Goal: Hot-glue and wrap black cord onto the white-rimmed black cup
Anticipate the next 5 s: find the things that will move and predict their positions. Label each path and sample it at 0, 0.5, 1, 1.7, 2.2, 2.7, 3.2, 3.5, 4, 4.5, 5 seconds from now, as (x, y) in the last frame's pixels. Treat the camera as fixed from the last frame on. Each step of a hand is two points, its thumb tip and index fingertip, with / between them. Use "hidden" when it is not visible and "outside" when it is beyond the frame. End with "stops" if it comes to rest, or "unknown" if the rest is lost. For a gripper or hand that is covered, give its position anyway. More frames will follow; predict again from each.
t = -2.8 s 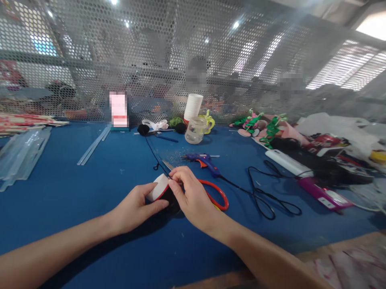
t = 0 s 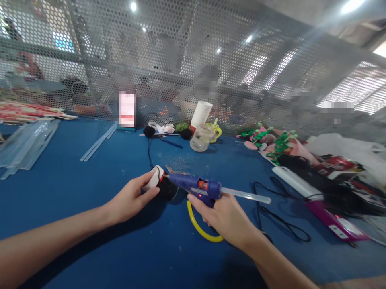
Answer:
blue hot glue gun: (198, 186) (194, 194) (195, 195) (197, 191) (195, 196) (201, 186) (200, 181) (199, 180) (200, 185) (193, 196) (198, 179)

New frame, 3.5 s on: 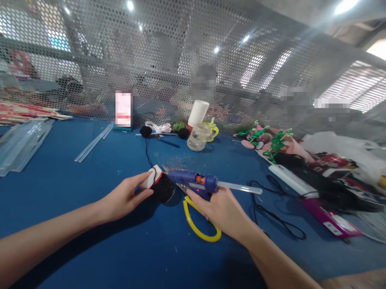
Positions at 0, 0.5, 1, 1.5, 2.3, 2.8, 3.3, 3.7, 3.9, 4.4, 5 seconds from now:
blue hot glue gun: (195, 181) (196, 185) (189, 196) (194, 179) (193, 188) (192, 190) (192, 175) (205, 162) (203, 164) hidden hidden
black cord: (148, 160) (148, 160) (148, 160) (148, 160) (148, 160) (148, 160) (148, 160) (148, 160) (148, 160) (154, 161) (168, 158)
left hand: (155, 189)/(161, 179) (155, 189)/(160, 178) (155, 189)/(160, 181) (155, 188)/(160, 180) (154, 189)/(159, 179) (154, 188)/(159, 176) (154, 188)/(159, 177) (154, 189)/(158, 177) (155, 191)/(160, 177) (155, 197)/(167, 187) (157, 193)/(163, 179)
right hand: (191, 192)/(191, 201) (190, 193)/(189, 199) (187, 203)/(184, 202) (188, 189)/(194, 199) (187, 197)/(189, 203) (184, 198)/(187, 203) (185, 185)/(194, 197) (199, 166)/(201, 172) (200, 165)/(202, 176) (160, 170)/(164, 173) (175, 167)/(172, 173)

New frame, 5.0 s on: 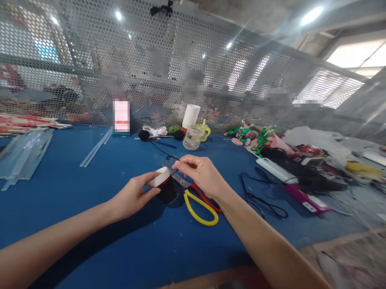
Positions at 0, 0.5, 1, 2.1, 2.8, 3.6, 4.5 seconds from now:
black cup with white rim: (165, 185) (170, 191) (172, 193) (167, 194) (163, 192) (162, 191) (169, 190)
black cord: (168, 157) (174, 160) (171, 160) (164, 161) (162, 162) (160, 165) (152, 164)
left hand: (161, 187)/(165, 176) (165, 190)/(167, 190) (165, 193)/(166, 191) (170, 201)/(169, 196) (168, 198)/(167, 200) (166, 194)/(166, 202) (165, 194)/(161, 203)
right hand: (176, 163)/(173, 169) (182, 166)/(186, 174) (180, 168)/(184, 177) (175, 174)/(177, 183) (171, 180)/(171, 184) (166, 183)/(167, 187) (162, 153)/(159, 156)

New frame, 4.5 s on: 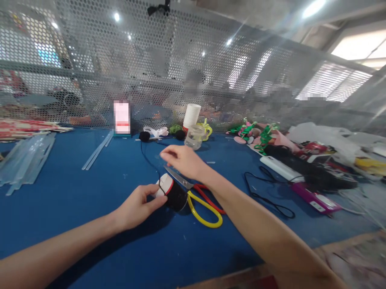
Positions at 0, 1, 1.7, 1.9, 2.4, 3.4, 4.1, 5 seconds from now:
black cup with white rim: (171, 193) (163, 182) stops
blue hot glue gun: hidden (194, 167) (194, 184) (194, 183) (194, 185) (197, 180) (197, 176) (194, 185)
black cord: (153, 166) (147, 162) stops
left hand: (167, 196)/(163, 206) (161, 186)/(156, 196) (161, 185)/(153, 194) stops
right hand: (163, 154)/(160, 158) (191, 181)/(190, 181) (189, 191)/(189, 194) (190, 189)/(189, 193) (192, 191)/(188, 194) (192, 188)/(190, 192) (194, 187)/(192, 194) (191, 192)/(190, 194)

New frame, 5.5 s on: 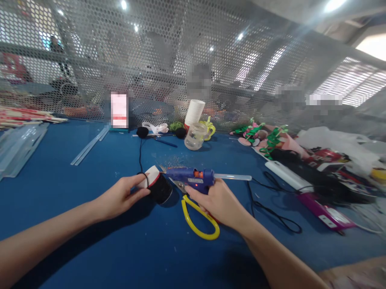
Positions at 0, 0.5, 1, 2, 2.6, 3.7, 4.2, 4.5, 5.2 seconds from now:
black cup with white rim: (157, 185) (157, 185) (156, 184) (157, 184) (157, 184) (155, 198) (156, 185) (158, 189) (163, 196)
blue hot glue gun: (193, 177) (195, 180) (191, 189) (193, 181) (197, 166) (195, 172) stops
black cord: (140, 161) (140, 161) (140, 161) (140, 161) (140, 161) (144, 161) (168, 157) stops
left hand: (150, 189)/(143, 195) (150, 189)/(142, 195) (150, 189)/(140, 195) (150, 189)/(141, 195) (151, 190)/(146, 194) (154, 201)/(159, 198) (150, 190)/(152, 188) (151, 193)/(152, 194) (155, 198)/(156, 201)
right hand: (187, 188)/(191, 194) (187, 189)/(197, 202) (186, 196)/(185, 200) (188, 192)/(185, 195) (190, 177)/(195, 183) (140, 180)/(148, 192) (171, 170)/(177, 179) (174, 170)/(181, 180) (175, 170)/(181, 181)

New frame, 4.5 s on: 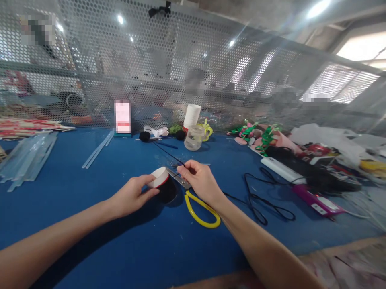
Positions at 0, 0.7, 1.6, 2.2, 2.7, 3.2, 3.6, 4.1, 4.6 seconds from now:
black cup with white rim: (163, 185) (169, 190) (168, 192) (160, 189) (161, 191) (168, 189) (165, 184) (160, 181) (160, 180)
blue hot glue gun: (196, 167) (196, 167) (196, 167) (196, 167) (196, 167) (193, 167) (191, 168) (196, 155) (193, 178)
black cord: (174, 157) (172, 158) (167, 161) (160, 163) (161, 164) (149, 162) stops
left hand: (158, 189)/(159, 190) (162, 192)/(163, 195) (163, 199)/(164, 198) (165, 196)/(162, 199) (165, 197)/(162, 201) (163, 192)/(163, 196) (161, 190)/(158, 196) (157, 187)/(149, 195) (157, 185)/(149, 192)
right hand: (177, 167)/(183, 176) (178, 167)/(183, 176) (176, 171)/(178, 181) (165, 179)/(167, 182) (166, 181)/(168, 184) (181, 165)/(181, 167) (198, 176)/(195, 177) (191, 169)/(192, 170) (186, 188)/(188, 193)

